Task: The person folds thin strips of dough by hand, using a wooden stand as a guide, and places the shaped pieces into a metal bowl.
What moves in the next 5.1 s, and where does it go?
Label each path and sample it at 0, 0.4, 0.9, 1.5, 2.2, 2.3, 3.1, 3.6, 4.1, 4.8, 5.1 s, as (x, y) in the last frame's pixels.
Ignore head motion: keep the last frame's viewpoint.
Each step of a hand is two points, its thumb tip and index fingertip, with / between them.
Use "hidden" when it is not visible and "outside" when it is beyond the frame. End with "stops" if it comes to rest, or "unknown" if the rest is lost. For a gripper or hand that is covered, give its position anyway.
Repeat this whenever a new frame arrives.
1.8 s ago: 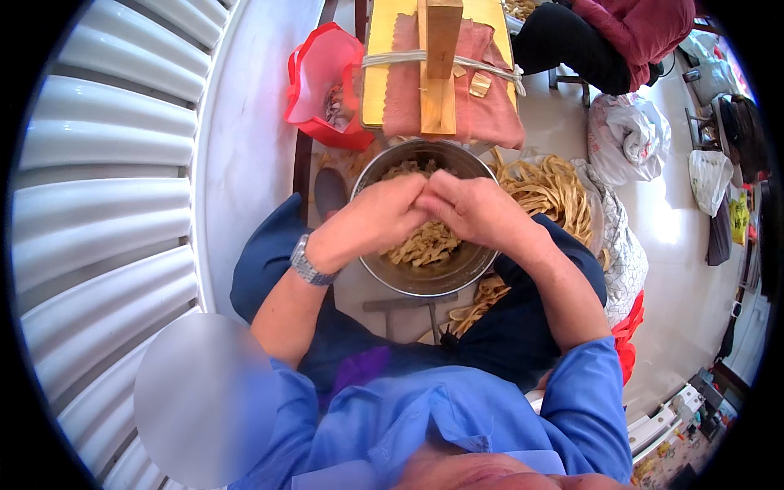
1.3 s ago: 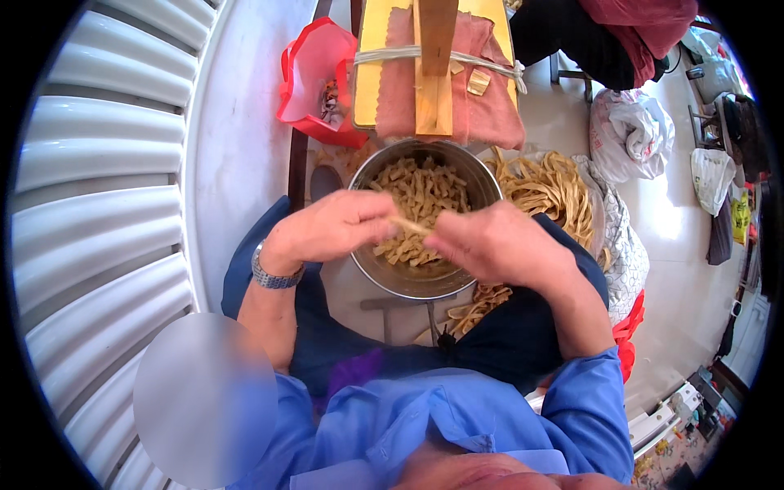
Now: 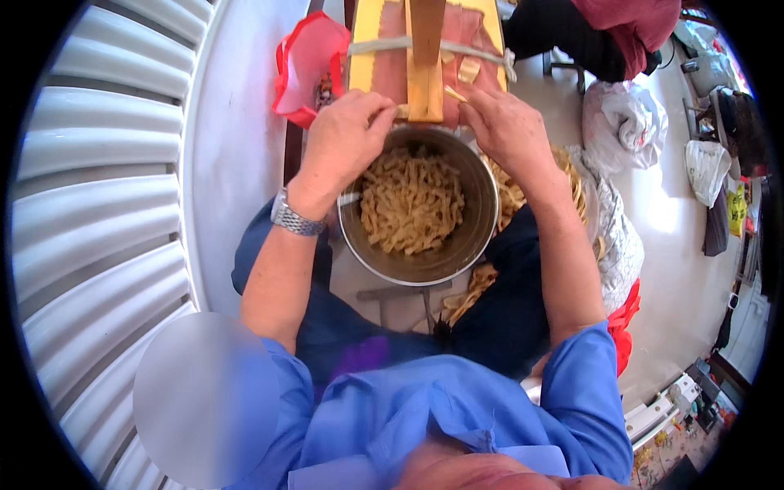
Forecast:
pale yellow dough strip: (453, 94) (394, 170) (388, 219) (439, 141) (414, 166) (401, 156) (396, 167) (406, 183) (410, 150) (406, 217) (405, 242)
left hand: (395, 113)/(389, 112) (398, 130)/(429, 136) (422, 102)/(451, 109) (443, 164)/(450, 163) (400, 161)/(405, 145) (398, 162)/(405, 142) (425, 166)/(424, 126) (352, 139)/(367, 125) (400, 168)/(393, 169) (407, 191)/(412, 164) (402, 230)/(393, 222)
right hand: (465, 113)/(468, 106) (428, 165)/(404, 146) (409, 208)/(389, 192) (435, 125)/(431, 125) (416, 147)/(411, 171) (407, 157)/(411, 167) (415, 155)/(413, 167) (420, 172)/(425, 186) (416, 159)/(420, 171) (413, 179)/(414, 173) (404, 229)/(408, 222)

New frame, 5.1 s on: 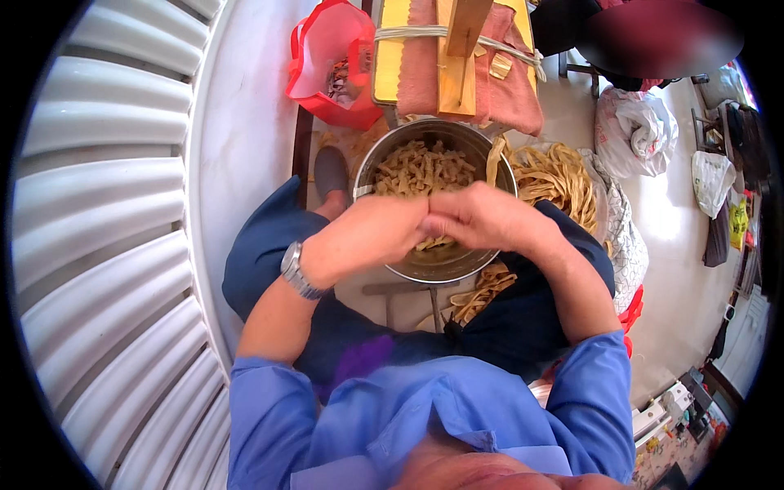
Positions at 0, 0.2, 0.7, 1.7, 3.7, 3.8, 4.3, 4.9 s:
pale yellow dough strip: (428, 240) (426, 255) (451, 130) (399, 226) (433, 153) (433, 151) (415, 169) (429, 177)
left hand: (424, 227)/(415, 218) (415, 262)/(402, 261) (423, 137)/(431, 126) (439, 126)/(474, 141) (430, 171)/(433, 149) (437, 169)/(434, 134) (396, 140)/(395, 135) (417, 179)/(423, 157)
right hand: (429, 226)/(431, 219) (433, 262)/(452, 259) (484, 150)/(489, 145) (442, 213)/(413, 192) (452, 152)/(447, 166) (452, 152)/(446, 169) (427, 177)/(429, 189) (442, 186)/(443, 175)

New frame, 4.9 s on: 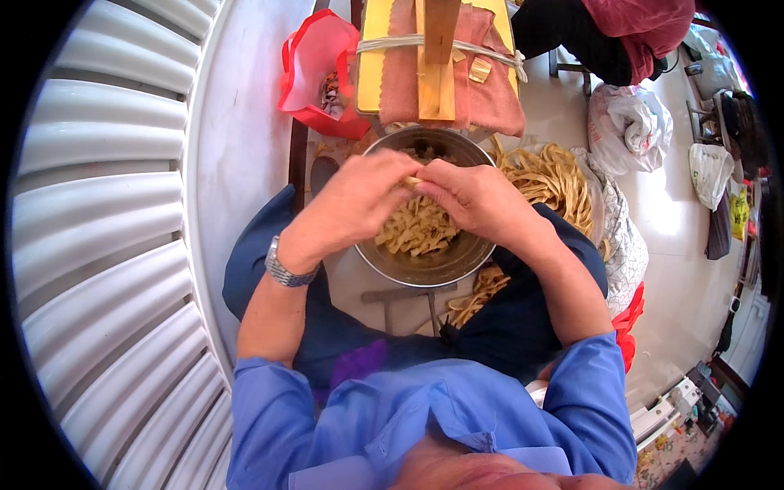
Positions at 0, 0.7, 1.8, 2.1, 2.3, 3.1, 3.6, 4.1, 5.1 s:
pale yellow dough strip: (412, 181) (417, 249) (450, 234) (413, 273) (433, 295) (406, 350) (394, 355) (396, 345) (403, 302)
left hand: (401, 184)/(405, 162) (408, 259)/(405, 256) (454, 245)/(447, 260) (461, 241)/(459, 251) (450, 268)/(458, 270) (408, 287)/(423, 274) (402, 301)/(421, 278) (402, 314)/(417, 293) (414, 286)/(430, 274)
right hand: (424, 189)/(426, 179) (439, 252)/(444, 247) (435, 190)/(446, 187) (444, 191)/(450, 188) (480, 243)/(479, 230) (432, 366)/(426, 363) (408, 396)/(404, 400) (405, 376)/(396, 377) (432, 360)/(423, 363)

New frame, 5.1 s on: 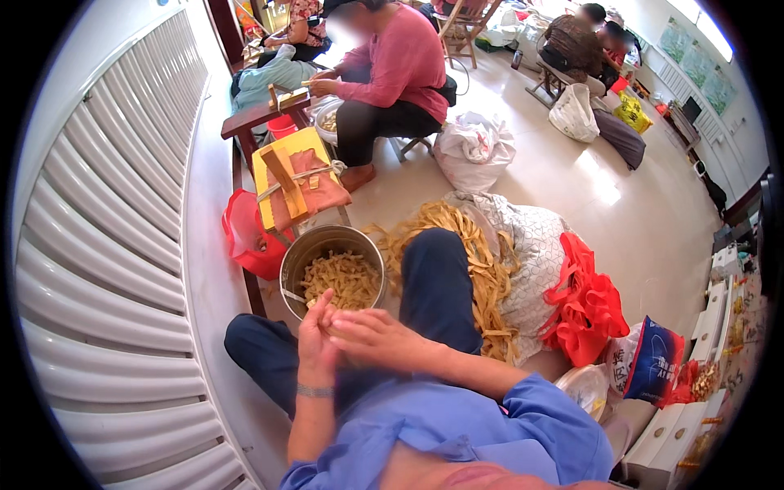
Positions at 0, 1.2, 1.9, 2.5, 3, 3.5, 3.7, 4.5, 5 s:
pale yellow dough strip: (314, 304) (339, 327) (328, 356) (332, 337) (354, 346) (377, 355) (372, 339) (336, 325) (371, 341)
left hand: (320, 297)/(329, 291) (326, 314)/(334, 309) (336, 327)/(350, 324) (369, 362)/(372, 358) (358, 366)/(357, 367) (368, 355)/(370, 341) (366, 345)/(368, 342) (345, 349)/(326, 338) (372, 358)/(354, 344)
right hand: (360, 347)/(337, 332) (341, 343)/(334, 317) (333, 371)/(323, 372) (347, 347)/(345, 344) (357, 345)/(367, 349) (376, 347)/(376, 355) (370, 348)/(371, 336) (347, 318)/(345, 327) (384, 336)/(364, 344)

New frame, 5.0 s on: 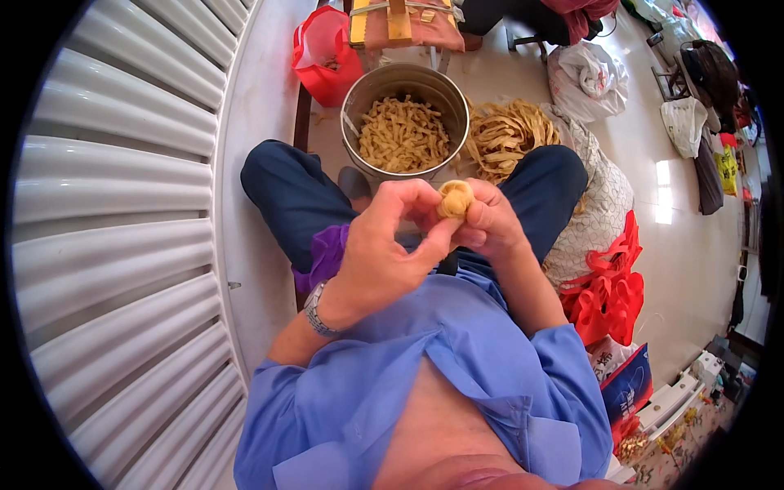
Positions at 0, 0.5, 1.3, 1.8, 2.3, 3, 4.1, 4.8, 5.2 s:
pale yellow dough strip: (454, 200) (430, 175) (405, 253) (392, 292) (385, 214) (397, 203) (418, 227) (419, 227) (420, 218)
left hand: (446, 221)/(432, 195) (414, 179)/(411, 179) (416, 221)/(427, 183) (373, 299)/(360, 296) (322, 220)/(326, 189) (392, 202)/(409, 199) (405, 248)/(414, 228) (392, 251)/(391, 238) (396, 237)/(395, 232)
right hand: (474, 201)/(441, 201) (428, 189)/(420, 172) (418, 211)/(418, 200) (409, 302)/(437, 293) (460, 229)/(455, 245) (410, 212)/(405, 188) (419, 230)/(417, 235) (446, 223)/(441, 225) (450, 209)/(452, 208)

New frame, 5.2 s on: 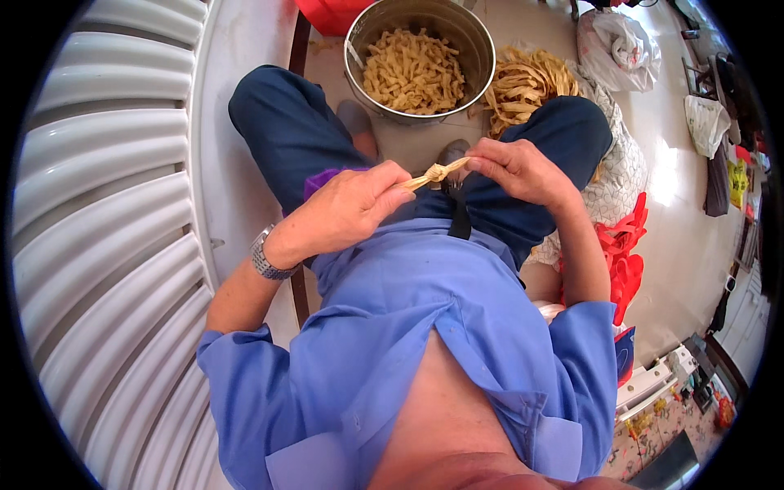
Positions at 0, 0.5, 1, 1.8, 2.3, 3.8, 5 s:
pale yellow dough strip: (436, 173) (429, 237) (454, 142) outside outside outside outside
left hand: (407, 195)/(404, 187) (429, 253)/(426, 237) (420, 142)/(424, 132) outside outside outside outside
right hand: (471, 165)/(472, 163) (444, 248)/(454, 236) (475, 159)/(473, 143) outside outside outside outside

